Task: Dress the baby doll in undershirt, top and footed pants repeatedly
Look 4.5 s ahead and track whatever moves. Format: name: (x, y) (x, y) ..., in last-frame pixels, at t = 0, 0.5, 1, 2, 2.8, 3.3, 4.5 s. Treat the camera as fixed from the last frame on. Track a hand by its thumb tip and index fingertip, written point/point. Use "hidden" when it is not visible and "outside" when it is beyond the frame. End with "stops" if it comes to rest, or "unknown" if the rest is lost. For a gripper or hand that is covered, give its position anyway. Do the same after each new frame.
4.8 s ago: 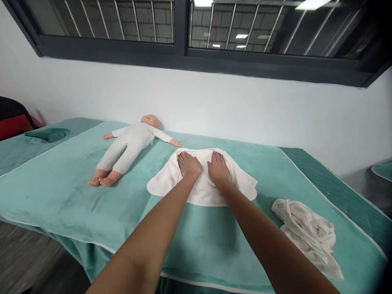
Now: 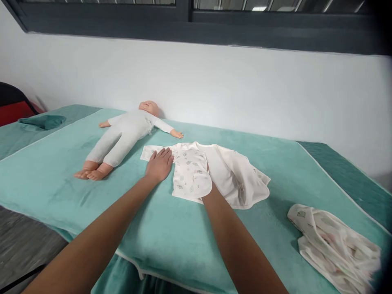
left hand: (172, 157)/(174, 152) (193, 202)/(194, 184) (172, 189)/(177, 182) (144, 177)/(148, 183) (173, 190)/(179, 191) (170, 186)/(176, 184) (171, 186)/(176, 183)

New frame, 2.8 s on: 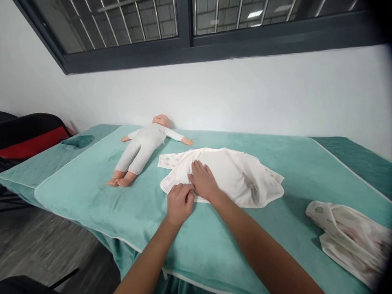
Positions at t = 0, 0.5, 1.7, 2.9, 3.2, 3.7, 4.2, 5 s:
white patterned baby top: (222, 176) (217, 176) (222, 176) (222, 176) (220, 176) (220, 176) (218, 177) (214, 180)
left hand: (190, 191)/(195, 192) (187, 188)/(191, 185) (187, 187)/(192, 185) (187, 186)/(191, 184) (187, 186)/(191, 184) (187, 186)/(191, 184) (186, 186)/(190, 184) (188, 190)/(193, 187)
right hand: (191, 174)/(192, 163) (205, 211)/(193, 201) (268, 185)/(265, 182) (262, 171)/(259, 167) (251, 190)/(251, 194) (232, 164)/(233, 154) (217, 159)/(217, 150) (191, 156)/(193, 151)

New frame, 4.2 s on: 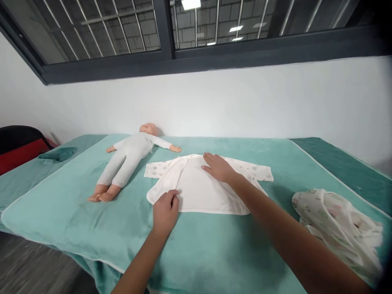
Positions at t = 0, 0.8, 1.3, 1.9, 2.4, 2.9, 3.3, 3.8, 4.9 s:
white patterned baby top: (204, 185) (201, 189) (181, 189) (181, 189) (181, 189) (181, 189) (181, 189) (175, 177) (182, 189)
baby doll: (135, 149) (135, 149) (135, 150) (137, 150) (183, 164) (200, 172) (200, 174) (211, 177) (213, 177)
left hand: (173, 197)/(178, 194) (175, 201)/(181, 197) (117, 168)/(117, 163) (123, 154)/(129, 155) (173, 173)/(175, 168) (190, 183)/(187, 174) (185, 182)/(189, 177) (185, 181)/(184, 176) (164, 171)/(164, 177)
right hand: (204, 167)/(205, 157) (179, 165)/(181, 159) (163, 142)/(169, 140) (143, 133)/(148, 135) (182, 138)/(185, 140) (198, 146)/(204, 136) (168, 171)/(168, 165) (176, 163)/(181, 159) (175, 168)/(183, 167)

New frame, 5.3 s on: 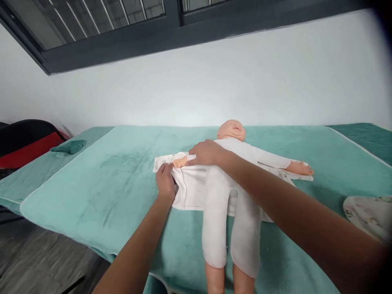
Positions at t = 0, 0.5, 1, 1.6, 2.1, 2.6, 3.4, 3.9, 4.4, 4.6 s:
white patterned baby top: (195, 185) (194, 187) (193, 185) (194, 182) (190, 183) (255, 199) (256, 202) (213, 162) (209, 173) (206, 171)
baby doll: (232, 173) (231, 173) (230, 171) (229, 168) (220, 164) (214, 166) (215, 166) (215, 168) stops
left hand: (171, 166)/(171, 172) (174, 166)/(174, 173) (184, 165)/(185, 168) (185, 167)/(187, 167) (184, 165)/(187, 165) (191, 155)/(192, 153) (195, 146)/(195, 156) (222, 188)/(219, 186) (184, 177)/(185, 170) (169, 171)/(169, 157)
right hand: (186, 164)/(198, 162) (186, 167)/(199, 164) (186, 158)/(189, 157) (255, 149)/(256, 153) (235, 150)/(244, 144) (231, 153)/(236, 146) (232, 153)/(236, 147) stops

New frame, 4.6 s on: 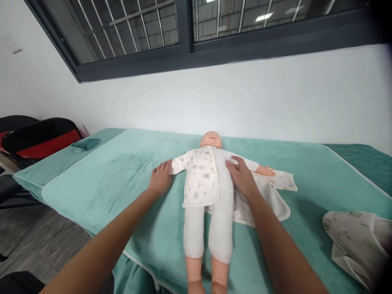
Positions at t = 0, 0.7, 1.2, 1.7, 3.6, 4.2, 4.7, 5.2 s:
white patterned baby top: (203, 176) (201, 176) (201, 173) (202, 173) (242, 187) (220, 168) (212, 171) (209, 173)
baby doll: (210, 175) (208, 174) (208, 174) (208, 174) (203, 167) stops
left hand: (170, 172)/(172, 160) (163, 165)/(164, 159) (163, 165)/(163, 159) (156, 166)/(155, 158) (232, 159)/(236, 154) (215, 146)/(225, 148) (196, 148)/(201, 147) (186, 176)/(187, 170)
right hand: (228, 160)/(231, 157) (203, 146)/(202, 144) (216, 146)/(213, 146) (266, 166)/(268, 163) (283, 155)/(261, 155) (229, 194)/(222, 174) (220, 205)/(219, 187) (232, 187)/(228, 186)

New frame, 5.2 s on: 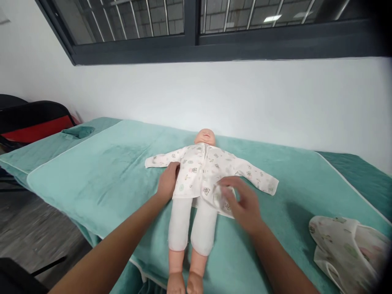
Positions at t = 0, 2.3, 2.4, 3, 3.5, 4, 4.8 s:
white patterned baby top: (203, 171) (208, 162) stops
left hand: (180, 172)/(181, 167) (167, 151)/(157, 147) (164, 149)/(156, 145) (166, 152)/(159, 145) (170, 154)/(170, 148) (177, 158)/(182, 153) (184, 162)/(186, 159)
right hand: (225, 187)/(221, 185) (264, 169)/(282, 163) (263, 169)/(277, 162) (224, 173)/(226, 164) (215, 184)/(216, 184) (202, 176)/(198, 178) (203, 189)/(199, 184)

